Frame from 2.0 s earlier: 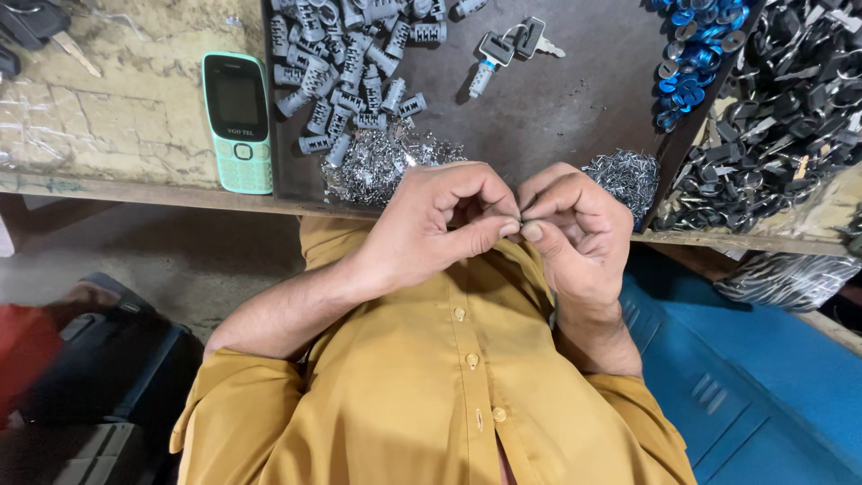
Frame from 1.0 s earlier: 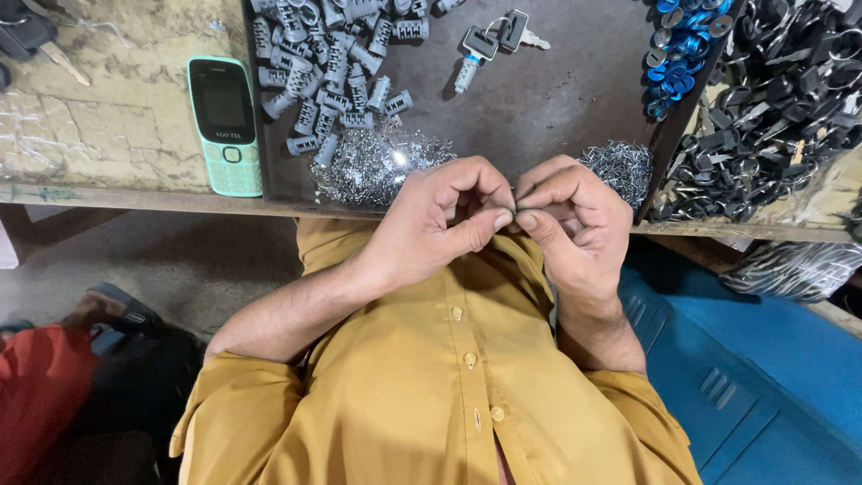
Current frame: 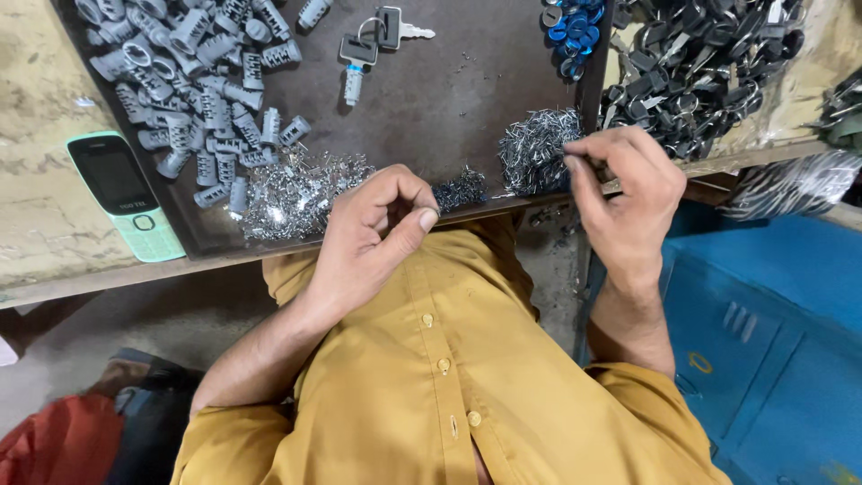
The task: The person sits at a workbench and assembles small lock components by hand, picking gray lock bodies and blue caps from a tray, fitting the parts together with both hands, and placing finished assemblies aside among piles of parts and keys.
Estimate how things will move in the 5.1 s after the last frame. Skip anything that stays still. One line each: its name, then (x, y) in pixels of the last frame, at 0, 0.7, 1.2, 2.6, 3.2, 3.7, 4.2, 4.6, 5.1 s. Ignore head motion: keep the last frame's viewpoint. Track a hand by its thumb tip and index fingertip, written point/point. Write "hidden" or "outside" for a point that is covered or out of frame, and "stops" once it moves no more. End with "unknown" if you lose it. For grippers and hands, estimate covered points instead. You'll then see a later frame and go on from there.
gray lock body: hidden hidden hidden (383, 158) (392, 193) (402, 199) (378, 182) (385, 188) (394, 196)
tiny metal lock part: hidden (457, 198) (451, 196) (350, 175) hidden hidden hidden hidden hidden
left hand: (431, 214)/(423, 215) (444, 197)/(445, 203) (439, 198)/(441, 199) (341, 184)/(343, 189) (378, 200)/(361, 208) (390, 205)/(371, 209) (375, 197)/(369, 194) (366, 206)/(364, 195) (396, 207)/(385, 200)
right hand: (571, 154)/(575, 147) (459, 202)/(477, 197) (451, 199)/(469, 194) (398, 164)/(394, 125) (396, 185)/(379, 167) (411, 185)/(394, 173) (415, 195)/(412, 156) outside (445, 180)/(442, 172)

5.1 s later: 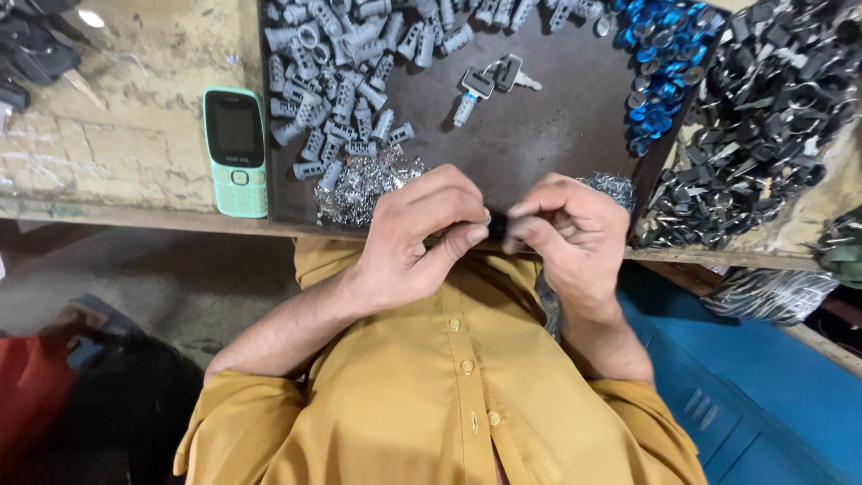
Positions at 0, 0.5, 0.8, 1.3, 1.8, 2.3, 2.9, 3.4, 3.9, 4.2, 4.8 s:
black-headed key pair with attached lock cylinder: (489, 82) (489, 82) (489, 82) (489, 82) (489, 82) (482, 89) (477, 234) (573, 141) hidden hidden hidden
gray lock body: (485, 218) (483, 223) (482, 226) (480, 229) (458, 214) (436, 199) (447, 215) hidden hidden hidden hidden
blue cap: hidden (507, 200) (509, 213) (496, 221) (468, 205) (439, 188) (455, 214) hidden hidden hidden hidden
left hand: (483, 229)/(476, 220) (472, 234)/(468, 225) (483, 235)/(473, 227) (482, 243)/(472, 234) (482, 249)/(493, 217) (436, 189)/(444, 178) (445, 218)/(458, 197) (463, 231)/(433, 169) (392, 195)/(381, 185) (413, 195)/(405, 186) (463, 228)/(464, 231)
right hand: (519, 215)/(519, 208) (512, 203)/(514, 193) (510, 209)/(510, 200) (498, 235)/(507, 208) (454, 251)/(482, 219) (504, 86)/(508, 53) (490, 237)/(486, 219) (563, 168)/(581, 140) (475, 183)/(450, 171) (467, 176)/(467, 166) (477, 233)/(491, 226)

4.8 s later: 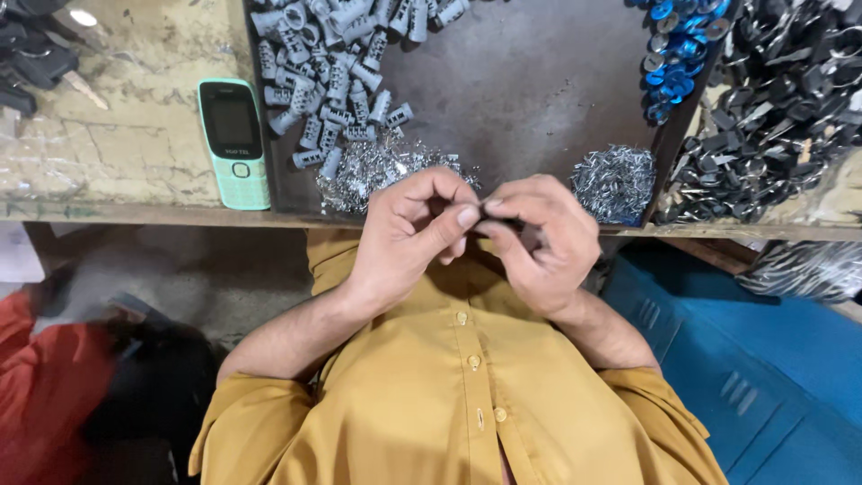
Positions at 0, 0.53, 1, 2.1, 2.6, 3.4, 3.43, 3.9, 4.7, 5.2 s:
tiny metal lock part: (481, 210) (478, 205) hidden hidden hidden (526, 214) (526, 215) (524, 223) hidden hidden
left hand: (470, 211)/(471, 214) (467, 206)/(467, 208) (428, 198)/(436, 181) (461, 222)/(453, 218) (471, 219)/(455, 215) (516, 217)/(510, 215) (517, 217)/(510, 216) (514, 225)/(502, 221) (498, 210)/(491, 212) (497, 207)/(487, 211)
right hand: (485, 216)/(499, 207) (481, 202)/(492, 201) (523, 187)/(527, 180) (536, 204)/(537, 177) (529, 178)/(531, 168) (532, 218)/(538, 210) (532, 218)/(538, 210) (530, 227)/(537, 218) (568, 200)/(571, 184) (567, 174)/(572, 167)

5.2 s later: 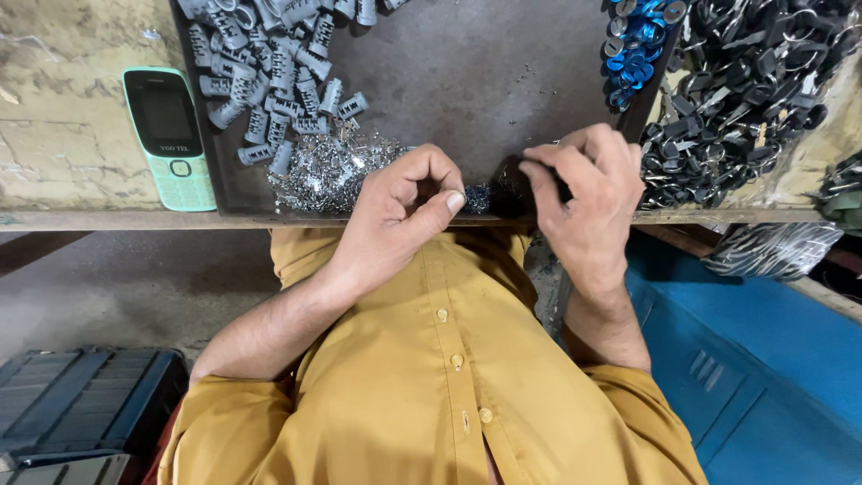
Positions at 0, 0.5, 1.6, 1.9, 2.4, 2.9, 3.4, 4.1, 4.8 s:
tiny metal lock part: hidden hidden hidden (465, 193) (468, 191) (475, 185) (469, 185) (438, 164) hidden
left hand: (458, 197)/(449, 202) (457, 197)/(445, 203) (460, 195)/(451, 199) (455, 190)/(453, 197) (456, 188)/(458, 193) (461, 184)/(463, 189) (462, 183)/(455, 187) (433, 170)/(425, 173) (397, 158)/(388, 164)
right hand: (531, 162)/(535, 155) (533, 156)/(534, 146) (504, 172)/(515, 167) (467, 198)/(485, 194) (464, 195)/(485, 191) (474, 190)/(494, 185) (464, 192)/(488, 187) (530, 53)/(548, 33) (450, 9)/outside

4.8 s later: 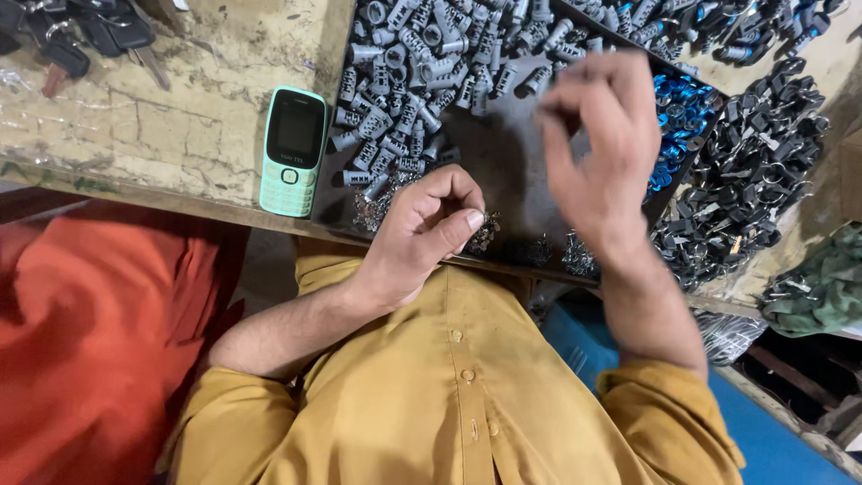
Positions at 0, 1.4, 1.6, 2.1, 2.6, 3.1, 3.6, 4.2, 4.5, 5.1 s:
gray lock body: hidden (506, 253) (505, 255) hidden hidden hidden (514, 256) (502, 275) (503, 269) (504, 257)
left hand: (482, 217)/(471, 220) (503, 256)/(487, 252) (505, 256)/(490, 252) (519, 258)/(527, 252) (486, 227)/(493, 223) (484, 231)/(497, 220) (518, 272)/(518, 260) (523, 278)/(537, 211) (509, 260)/(520, 247) (509, 252)/(516, 242)
right hand: (546, 117)/(549, 110) (518, 244)/(533, 241) (522, 248)/(533, 247) (503, 237)/(536, 238) (651, 183)/(667, 176) (633, 109)/(644, 104) (525, 265)/(531, 245) (502, 306)/(527, 260) (534, 275)/(567, 246) (741, 230)/(771, 219)

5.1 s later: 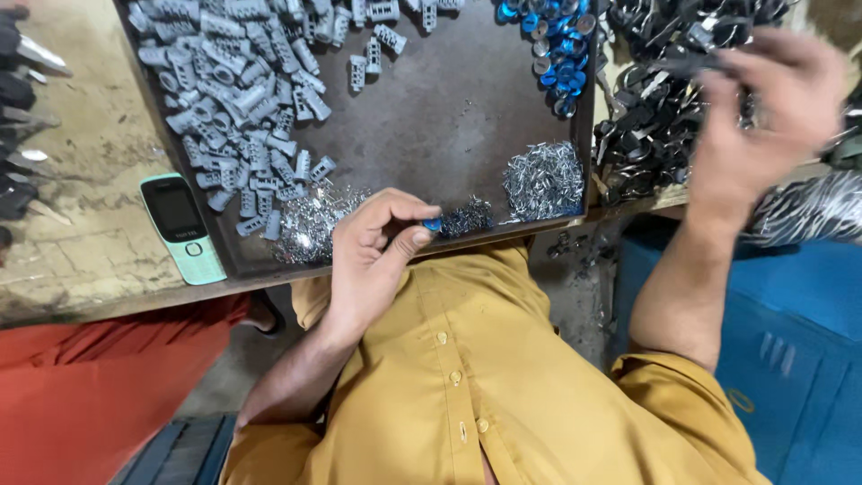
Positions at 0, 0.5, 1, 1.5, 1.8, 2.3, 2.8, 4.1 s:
gray lock body: (426, 235) (426, 224) (410, 152) (391, 66) stops
blue cap: (431, 225) (439, 226) (425, 153) (409, 68) stops
black-headed key pair on a ring: (698, 65) (476, 240) (466, 202) (439, 69) stops
left hand: (429, 227)/(433, 214) (435, 229)/(434, 208) (440, 244)/(420, 200) (330, 224)/(313, 217) (340, 226)/(326, 216) (400, 280)/(400, 271) (416, 281)/(419, 269) (448, 226)/(440, 228)
right hand: (698, 83)/(723, 53) (484, 235)/(476, 222) (467, 206)/(457, 177) (419, 146)/(397, 142) (412, 202)/(398, 195) (402, 285)/(413, 283) (427, 275)/(435, 270) (459, 222)/(467, 216)

